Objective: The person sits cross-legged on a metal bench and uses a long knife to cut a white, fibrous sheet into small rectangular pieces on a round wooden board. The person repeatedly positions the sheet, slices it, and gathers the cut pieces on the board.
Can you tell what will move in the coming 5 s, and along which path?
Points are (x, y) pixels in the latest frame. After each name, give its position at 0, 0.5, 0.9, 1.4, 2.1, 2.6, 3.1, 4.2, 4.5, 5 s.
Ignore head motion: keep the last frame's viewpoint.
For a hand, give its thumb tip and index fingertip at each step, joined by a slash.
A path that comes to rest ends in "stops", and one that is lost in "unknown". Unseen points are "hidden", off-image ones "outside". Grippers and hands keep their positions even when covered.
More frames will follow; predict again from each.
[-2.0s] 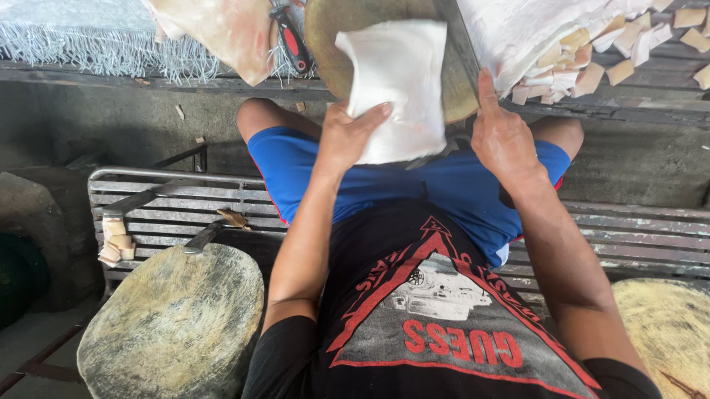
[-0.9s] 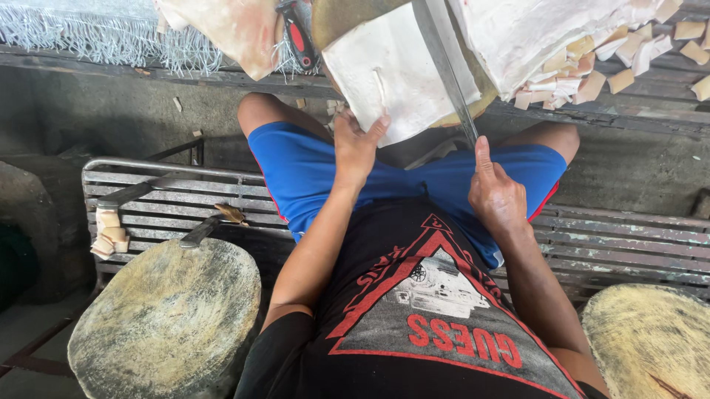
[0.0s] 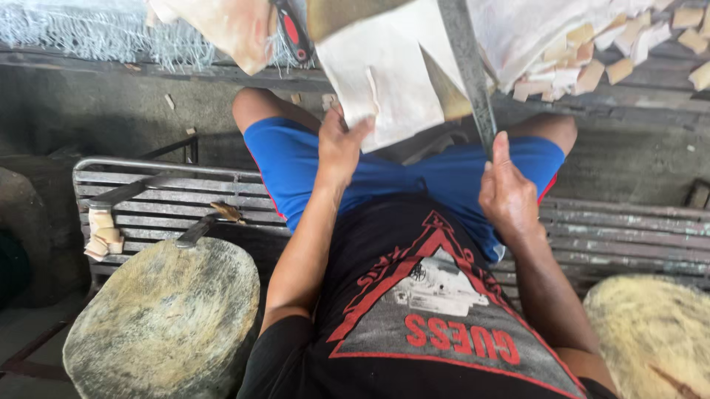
long steel knife: (470, 69) (560, 57) (438, 78) (487, 58) (481, 49) (439, 63) (458, 55) (437, 62) (506, 56) (436, 62)
small white sheet: (390, 75) (386, 85) (367, 99) (406, 71) (404, 72) (398, 87) (404, 85) (399, 75) (404, 70) (400, 86)
left hand: (370, 120)/(363, 107) (372, 128)/(363, 116) (355, 130)/(349, 111) (363, 43)/(369, 34) (371, 94)/(348, 90) (373, 101)/(363, 82) (387, 82)/(376, 70) (381, 92)/(344, 62) (382, 91)/(347, 58) (394, 94)/(378, 63)
right hand: (489, 170)/(504, 137) (524, 153)/(569, 129) (475, 173)/(480, 133) (507, 147)/(520, 107) (491, 150)/(512, 112) (469, 164)/(476, 126) (479, 138)/(484, 95) (463, 153)/(473, 115) (509, 154)/(539, 118) (475, 161)/(481, 119)

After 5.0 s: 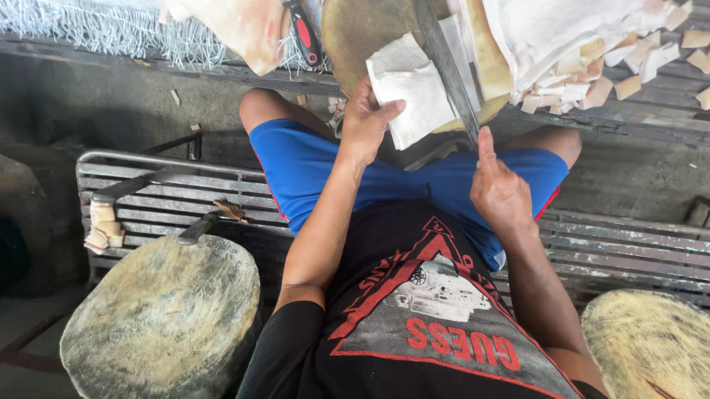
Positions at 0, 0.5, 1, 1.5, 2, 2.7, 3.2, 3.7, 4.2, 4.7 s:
long steel knife: (447, 69) (478, 59) (455, 70) (636, 150) (456, 71) (470, 93) (498, 73) (443, 68) (623, 91) (437, 78)
small white sheet: (410, 91) (411, 87) (414, 77) (415, 73) (424, 96) (412, 73) (424, 77) (417, 77) (412, 78) (415, 90)
left hand: (403, 99)/(389, 68) (401, 80)/(409, 58) (393, 73)/(370, 39) (383, 72)/(367, 52) (403, 110)/(409, 94) (373, 56)/(368, 44) (407, 67)/(393, 42) (397, 75)/(394, 45) (369, 69)/(356, 48) (392, 94)/(407, 53)
right hand: (481, 168)/(489, 128) (493, 149)/(508, 107) (478, 166)/(488, 129) (558, 173)/(632, 167) (478, 162)/(488, 123) (497, 187)/(501, 151) (501, 155)/(527, 119) (480, 174)/(483, 135) (549, 173)/(615, 153) (473, 162)/(479, 123)

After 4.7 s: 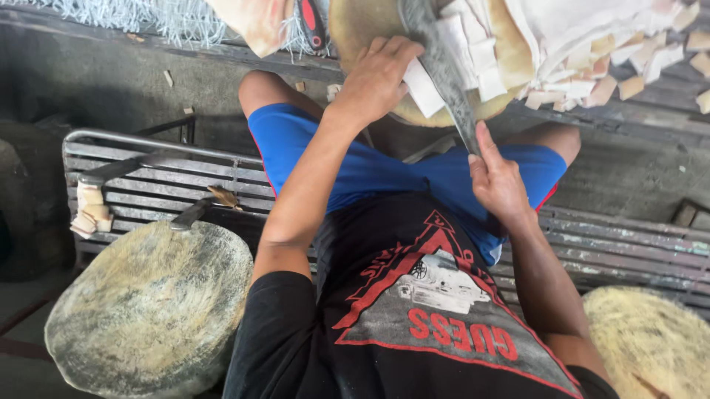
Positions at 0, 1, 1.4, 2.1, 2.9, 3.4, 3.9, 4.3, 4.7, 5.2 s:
long steel knife: (444, 75) (574, 76) (572, 78) (602, 57) (555, 70) (570, 83) (546, 90) (598, 110) (540, 92) (626, 121)
stacked white strips: hidden hidden hidden hidden hidden (513, 69) (510, 90) (496, 95) (488, 88) (484, 96)
left hand: (399, 89)/(417, 48) (460, 1)/outside outside unknown
right hand: (475, 161)/(484, 122) (529, 156)/(572, 129) (527, 150)/(571, 121) (541, 139)/(590, 110) (524, 154)/(561, 120) (539, 173)/(577, 141) (540, 188)/(568, 159) (557, 200)/(597, 178) (533, 194)/(558, 161) (565, 202)/(613, 188)

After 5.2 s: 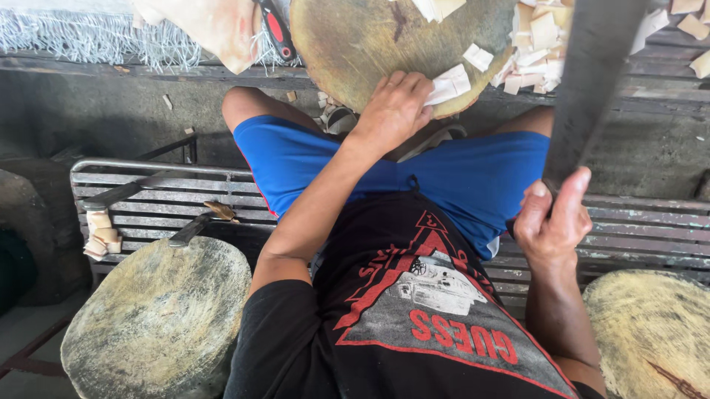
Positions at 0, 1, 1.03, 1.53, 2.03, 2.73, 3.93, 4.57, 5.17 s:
long steel knife: (588, 94) (541, 86) (531, 86) (441, 110) (647, 29) (488, 69) (564, 77) (429, 95) (518, 48)
stacked white strips: (446, 85) (423, 97) (423, 98) (445, 82) hidden hidden hidden hidden hidden
white strip: hidden hidden hidden outside outside (434, 87) (424, 84) (420, 90) hidden
left hand: (427, 110)/(426, 91) (431, 123)/(415, 90) (430, 123)/(413, 89) (322, 36)/outside outside (425, 116)/(420, 78) (419, 110)/(412, 78) (415, 113)/(404, 87) (420, 105)/(417, 99)
right hand: (539, 186)/(581, 166) (503, 188)/(526, 162) (493, 189)/(509, 162) (498, 194)/(496, 162) (610, 109)/(649, 68) (499, 167)/(519, 136) (523, 179)/(557, 154) (472, 187)/(471, 152) (529, 144)/(545, 110)

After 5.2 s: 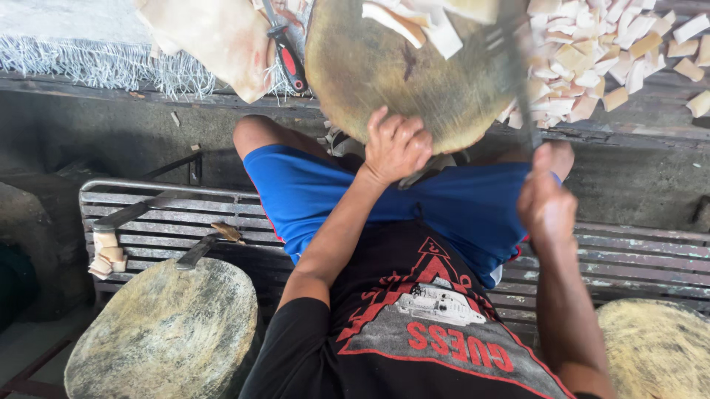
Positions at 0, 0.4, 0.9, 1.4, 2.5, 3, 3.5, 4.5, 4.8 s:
long steel knife: (521, 83) (578, 60) (585, 71) (603, 92) (576, 102) (521, 101) (460, 105) (477, 116) (535, 99)
white strip: (393, 22) (393, 22) (431, 20) (485, 17) (489, 105) (462, 110) (441, 113) hidden hidden
white and tan strip: hidden hidden hidden hidden (414, 20) (414, 20) (414, 20) (437, 56) (443, 66)
left hand: (428, 135)/(425, 130) (416, 47)/(434, 6) unknown
right hand: (533, 173)/(548, 142) (564, 130)/(589, 94) (560, 137)/(588, 102) (564, 165)/(607, 133) (543, 188)/(577, 162) (515, 190)/(530, 164) (492, 195)/(499, 165) (505, 198)/(512, 166) (536, 179)/(555, 147)

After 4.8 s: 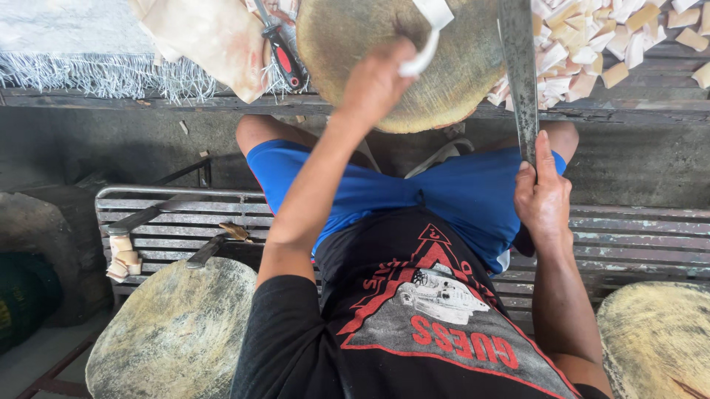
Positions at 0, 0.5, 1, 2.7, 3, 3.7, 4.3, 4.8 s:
long steel knife: (522, 83) (521, 92) (447, 93) (518, 58) (571, 62) (568, 75) (557, 89) (457, 86)
white and tan strip: (422, 55) (442, 109) (438, 108) hidden hidden hidden hidden hidden
long white strip: hidden hidden hidden hidden hidden hidden (423, 96) (435, 89)
left hand: (413, 78)/(407, 63) (415, 136)/(424, 105) (416, 128)/(423, 111) unknown
right hand: (528, 166)/(546, 131) (528, 181)/(543, 159) (496, 180)/(508, 150) (520, 157)/(535, 126) (550, 140)/(579, 107) (539, 150)/(574, 116) (540, 176)/(573, 145) (496, 179)/(500, 147)

